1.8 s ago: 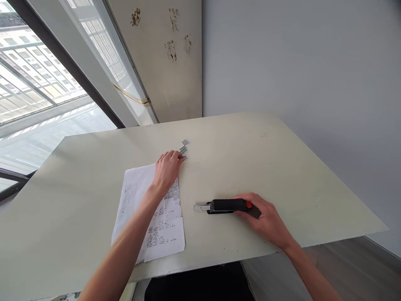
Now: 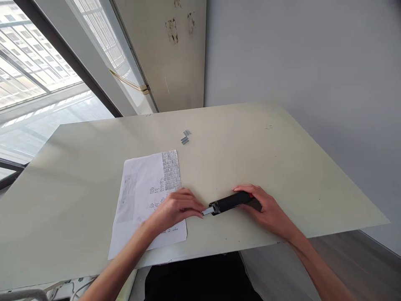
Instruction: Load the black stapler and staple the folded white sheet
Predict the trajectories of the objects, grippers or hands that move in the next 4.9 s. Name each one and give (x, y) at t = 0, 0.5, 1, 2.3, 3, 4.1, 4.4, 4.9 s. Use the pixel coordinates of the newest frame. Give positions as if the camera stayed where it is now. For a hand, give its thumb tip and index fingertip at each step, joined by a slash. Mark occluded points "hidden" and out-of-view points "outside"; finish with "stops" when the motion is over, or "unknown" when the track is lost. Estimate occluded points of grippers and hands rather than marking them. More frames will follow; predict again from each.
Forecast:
black stapler: (234, 201) (234, 201) (232, 199) (213, 210) (208, 211) (229, 204) (229, 204) (224, 207)
folded white sheet with writing: (148, 202) (148, 202) (149, 204) (169, 219) (176, 219) (178, 219) (181, 218) (163, 222)
left hand: (206, 216)/(210, 212) (222, 205)/(214, 201) (174, 262)/(168, 212) (202, 251)/(207, 216) (209, 256)/(212, 219) (207, 255)/(210, 215) (204, 248)/(210, 218) (165, 235)/(167, 207)
right hand: (240, 204)/(234, 191) (239, 203)/(233, 193) (238, 203)/(234, 193) (195, 183)/(196, 175) (190, 186)/(194, 175) (187, 190)/(189, 177) (187, 187)/(187, 172) (227, 213)/(222, 202)

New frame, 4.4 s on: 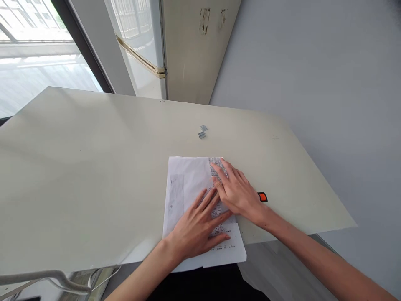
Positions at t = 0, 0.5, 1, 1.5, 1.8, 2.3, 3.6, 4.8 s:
black stapler: (259, 197) (246, 199) (285, 185) (299, 173) (239, 161) (211, 163) (194, 166) (196, 143)
folded white sheet with writing: (202, 208) (189, 210) (255, 189) (280, 180) (284, 179) stops
left hand: (231, 238)/(238, 209) (191, 223)/(197, 195) (251, 204)/(253, 177) (277, 184)/(277, 166) (207, 160)/(210, 158) (183, 153)/(187, 153) (168, 148)/(178, 149) (181, 153)/(178, 141)
right hand: (215, 178)/(211, 163) (253, 205)/(246, 196) (301, 188)/(293, 182) (314, 177)/(313, 171) (248, 166)/(246, 158) (216, 160)/(210, 156) (200, 172)/(190, 176) (195, 148)/(198, 140)

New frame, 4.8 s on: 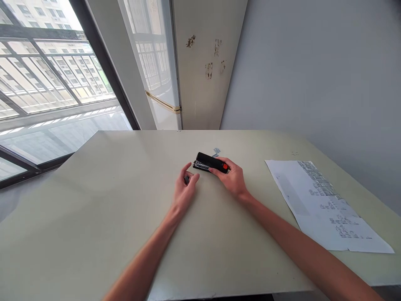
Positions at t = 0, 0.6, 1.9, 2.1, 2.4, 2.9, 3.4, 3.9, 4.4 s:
black stapler: (212, 164) (196, 158) (197, 153) (197, 153) (197, 153) (197, 153) (197, 153) (197, 153) (207, 157)
folded white sheet with writing: (321, 202) (321, 202) (321, 202) (319, 197) (318, 196) (266, 215) (216, 226) (191, 220) (191, 211)
strip of staples: (187, 179) (190, 184) (338, 182) stops
left hand: (197, 174)/(194, 163) (178, 169)/(193, 165) (193, 168)/(199, 166) (193, 168)/(200, 167) (194, 168)/(199, 166) (233, 199)/(235, 191) (229, 207)/(232, 195) (211, 209)/(216, 186) (209, 207)/(210, 184)
right hand: (210, 168)/(213, 161) (196, 175)/(197, 171) (326, 189)/(327, 181) (307, 197)/(305, 184) (305, 197)/(302, 183) (259, 220)/(262, 194) (243, 235)/(238, 211) (220, 179)/(215, 171) (209, 161)/(212, 156)

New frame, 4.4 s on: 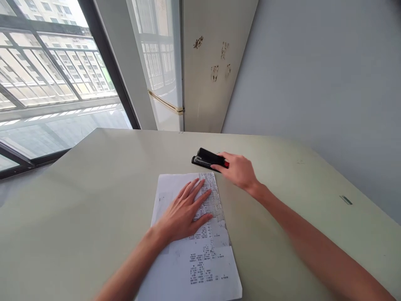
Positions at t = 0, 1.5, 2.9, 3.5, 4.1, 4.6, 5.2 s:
black stapler: (210, 161) (257, 194) stops
strip of staples: (218, 156) (218, 156) (218, 156) (216, 156) (213, 157) (208, 169) (212, 179)
left hand: (211, 216)/(213, 191) (240, 202)/(241, 193) (229, 198)/(223, 189) (224, 161)/(220, 162) (220, 158)/(213, 162) (212, 168)/(207, 180) (215, 179)/(209, 185)
right hand: (213, 165)/(215, 161) (274, 181)/(259, 185) (261, 197)/(260, 194) (261, 196)/(260, 192) (259, 196)/(258, 193) stops

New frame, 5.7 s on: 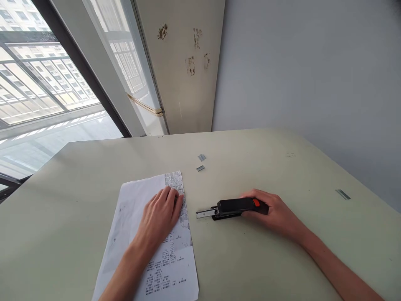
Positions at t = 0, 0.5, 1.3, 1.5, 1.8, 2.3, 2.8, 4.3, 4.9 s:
black stapler: (240, 207) (241, 207) (240, 207) (240, 206) (240, 206) (240, 208) (239, 218) (236, 230) (239, 232)
folded white sheet with writing: (150, 237) (150, 237) (150, 237) (150, 237) (150, 237) (150, 237) (150, 237) (147, 252) (160, 275)
strip of staples: hidden hidden (204, 212) (206, 211) (210, 211) (206, 215) (213, 235) hidden hidden
left hand: (182, 196)/(178, 204) (179, 203)/(181, 198) (202, 214)/(207, 211) (203, 216)/(208, 212) (205, 216)/(210, 213) (205, 218)/(206, 212) (212, 239)/(209, 232) outside/(162, 277) outside
right hand: (242, 210)/(240, 205) (242, 210)/(241, 206) (243, 210)/(241, 204) (242, 210)/(242, 205) (242, 209)/(241, 205) (242, 210)/(241, 205) (243, 220)/(239, 210) (240, 237)/(238, 225) (244, 243)/(241, 230)

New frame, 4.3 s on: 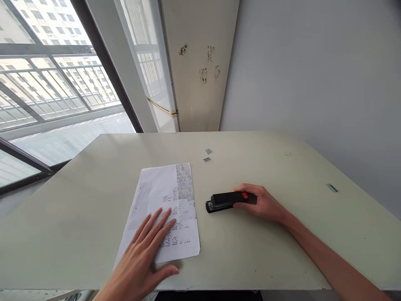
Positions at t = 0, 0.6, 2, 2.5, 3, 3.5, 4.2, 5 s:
black stapler: (231, 201) (233, 201) (218, 204) (216, 207) (214, 209) (239, 202) (228, 202) (245, 179)
folded white sheet with writing: (162, 212) (171, 227) (187, 224) (189, 227) (191, 228) (189, 228) (184, 224) (179, 203)
left hand: (177, 266)/(175, 220) (172, 281)/(191, 254) (216, 253)/(219, 215) (218, 254)/(220, 217) (219, 253)/(221, 217) (217, 254)/(220, 215) (210, 244)/(215, 213) (197, 209)/(206, 189)
right hand: (234, 205)/(233, 199) (237, 207)/(236, 201) (203, 179)/(202, 182) (200, 184)/(200, 180) (199, 188)/(200, 183) (200, 194)/(197, 182) (228, 205)/(224, 196) (245, 181)/(244, 176)

